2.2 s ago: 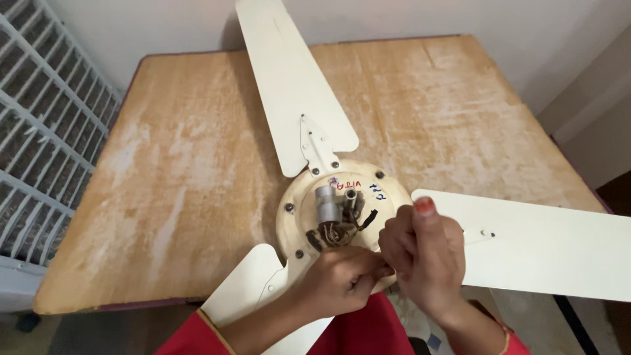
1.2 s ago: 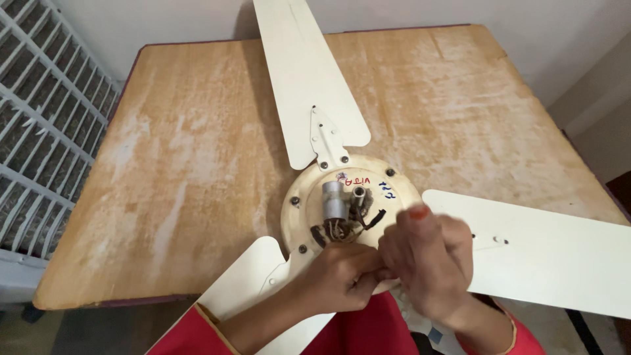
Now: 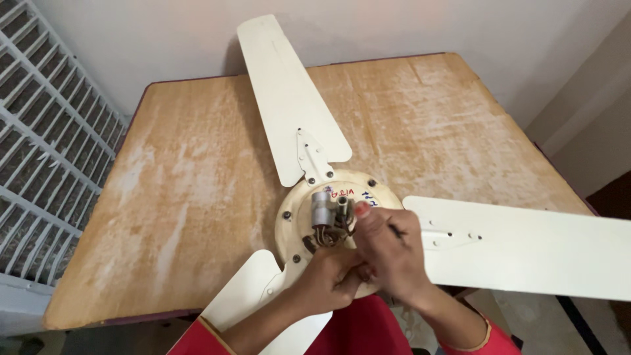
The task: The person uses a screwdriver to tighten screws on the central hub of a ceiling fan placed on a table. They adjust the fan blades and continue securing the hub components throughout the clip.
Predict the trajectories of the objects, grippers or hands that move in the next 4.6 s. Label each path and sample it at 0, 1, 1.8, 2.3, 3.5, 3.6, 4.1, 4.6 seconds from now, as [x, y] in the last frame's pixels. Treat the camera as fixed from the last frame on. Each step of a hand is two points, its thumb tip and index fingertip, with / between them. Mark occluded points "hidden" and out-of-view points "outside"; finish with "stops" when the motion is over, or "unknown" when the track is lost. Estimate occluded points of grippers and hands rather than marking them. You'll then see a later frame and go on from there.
black-handled screwdriver: [392, 231] hidden [375, 255] [375, 228] [438, 193] [437, 195] [431, 197] [417, 203]
left hand: [356, 272]/[365, 270] [367, 270]/[371, 269] [369, 264]/[369, 263] [369, 247]/[371, 243] [405, 219]/[417, 212] [403, 221]/[415, 215] [406, 228]/[415, 217] [405, 222]/[411, 213]
right hand: [367, 204]/[373, 251] [374, 208]/[390, 255] [379, 187]/[397, 234] [379, 157]/[396, 196] [429, 191]/[445, 178] [427, 192]/[443, 179] [416, 204]/[438, 192] [417, 199]/[423, 189]

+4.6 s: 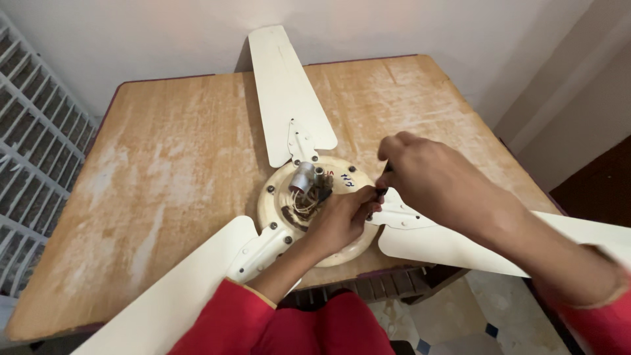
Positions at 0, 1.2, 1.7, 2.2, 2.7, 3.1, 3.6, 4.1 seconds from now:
black-handled screwdriver: [384, 184] hidden [380, 207] [382, 205] [383, 202] [377, 191] [385, 204] hidden
left hand: [374, 204]/[379, 196] [368, 220]/[377, 213] [371, 218]/[381, 213] [370, 223]/[382, 214] [369, 221]/[377, 219] [369, 221]/[374, 216] [369, 221]/[380, 211] [373, 220]/[379, 215]
right hand: [382, 178]/[387, 169] [391, 194]/[401, 194] [407, 207]/[408, 196] [379, 208]/[379, 191] [406, 202]/[392, 190] [376, 194]/[382, 185] [399, 203]/[394, 199] [397, 209]/[406, 206]

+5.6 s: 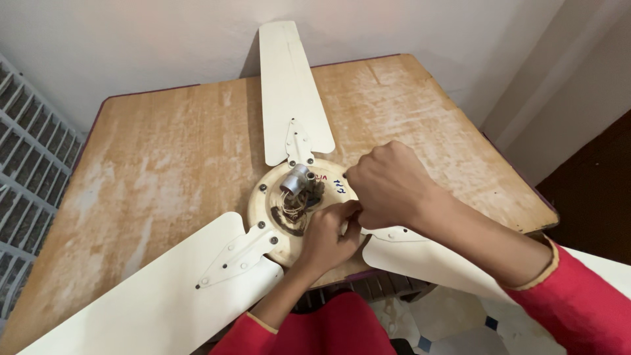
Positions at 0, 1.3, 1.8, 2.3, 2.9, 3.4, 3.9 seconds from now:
left hand: [355, 219]/[363, 206] [341, 202]/[351, 188] [348, 208]/[357, 191] [349, 203]/[358, 191] [362, 198]/[364, 192] [359, 198]/[368, 190] [365, 198]/[366, 192]
right hand: [376, 205]/[382, 193] [377, 180]/[397, 167] [373, 185]/[392, 176] [372, 178]/[376, 166] [373, 186]/[385, 171] [378, 183]/[365, 167] [369, 167]/[382, 166]

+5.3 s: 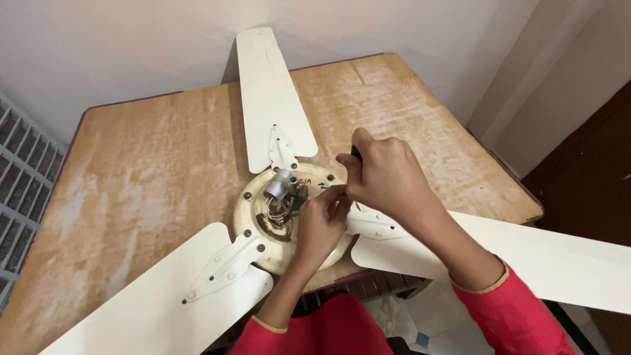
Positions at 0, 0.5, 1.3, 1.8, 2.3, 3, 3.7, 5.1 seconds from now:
cream three-blade ceiling fan: [294, 212] [294, 212] [294, 212] [294, 212] [294, 212] [296, 210] [306, 230] [301, 245]
black-handled screwdriver: [353, 177] [348, 180] [350, 191] [351, 196] [356, 198] [358, 179] [366, 199] [374, 170]
left hand: [346, 198]/[349, 190] [341, 201]/[349, 190] [346, 195]/[345, 193] [343, 197]/[347, 189] [347, 197]/[350, 190] [305, 179]/[286, 163] [315, 200]/[298, 194] [355, 178]/[358, 171]
right hand: [345, 156]/[363, 160] [340, 171]/[358, 166] [348, 181]/[352, 178] [365, 183]/[367, 172] [364, 191]/[378, 181] [358, 185]/[374, 190] [365, 209]/[377, 218] [374, 174]/[373, 169]

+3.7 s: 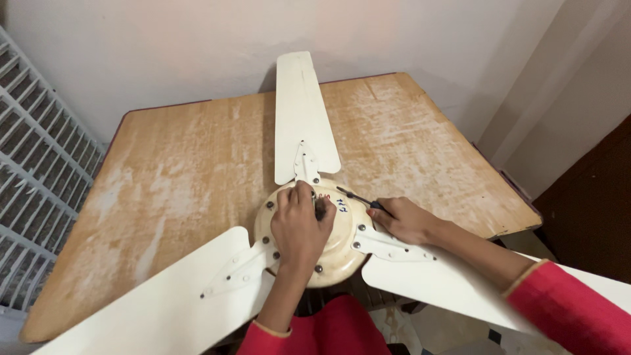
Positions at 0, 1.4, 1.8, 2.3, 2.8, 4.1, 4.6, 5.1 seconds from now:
cream three-blade ceiling fan: [314, 227] [313, 246] stops
black-handled screwdriver: [371, 203] [378, 175] [377, 179] [374, 175] [363, 170] [351, 167] [357, 167] [356, 172]
left hand: [324, 199]/[309, 192] [360, 181]/[364, 176] [357, 184]/[362, 181] [355, 186]/[363, 181] [346, 191]/[355, 185] [354, 182]/[355, 172] [355, 189]/[347, 187] [357, 185]/[359, 183]
right hand: [369, 212]/[381, 221] [378, 178]/[377, 174] [377, 181]/[375, 177] [368, 180]/[370, 177] [352, 174]/[361, 173] [355, 160]/[353, 155] [353, 135]/[347, 151] [372, 109]/[375, 145]

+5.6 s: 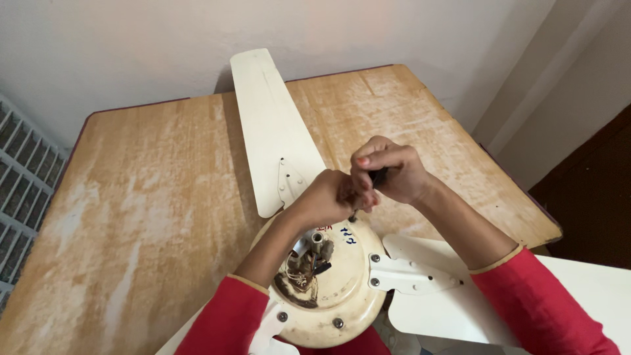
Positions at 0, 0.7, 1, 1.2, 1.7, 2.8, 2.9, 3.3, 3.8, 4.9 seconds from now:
black-handled screwdriver: [373, 182] [362, 201] [363, 194] [366, 186] hidden [329, 188] [329, 189] [331, 189] [325, 176] [333, 167]
left hand: [363, 203]/[366, 207] [362, 201]/[358, 203] [362, 202]/[362, 202] [360, 199]/[363, 201] [352, 202]/[349, 205] [322, 183]/[325, 179] [318, 187]/[323, 183] [319, 187]/[321, 184] [324, 194]/[321, 194] [329, 187]/[333, 190]
right hand: [361, 160]/[378, 180] [361, 132]/[381, 162] [356, 129]/[377, 158] [364, 135]/[374, 157] [368, 134]/[366, 160] [322, 107]/[322, 136] [318, 108]/[319, 138] [314, 112]/[320, 142] [312, 137]/[328, 152] [347, 166]/[342, 151]

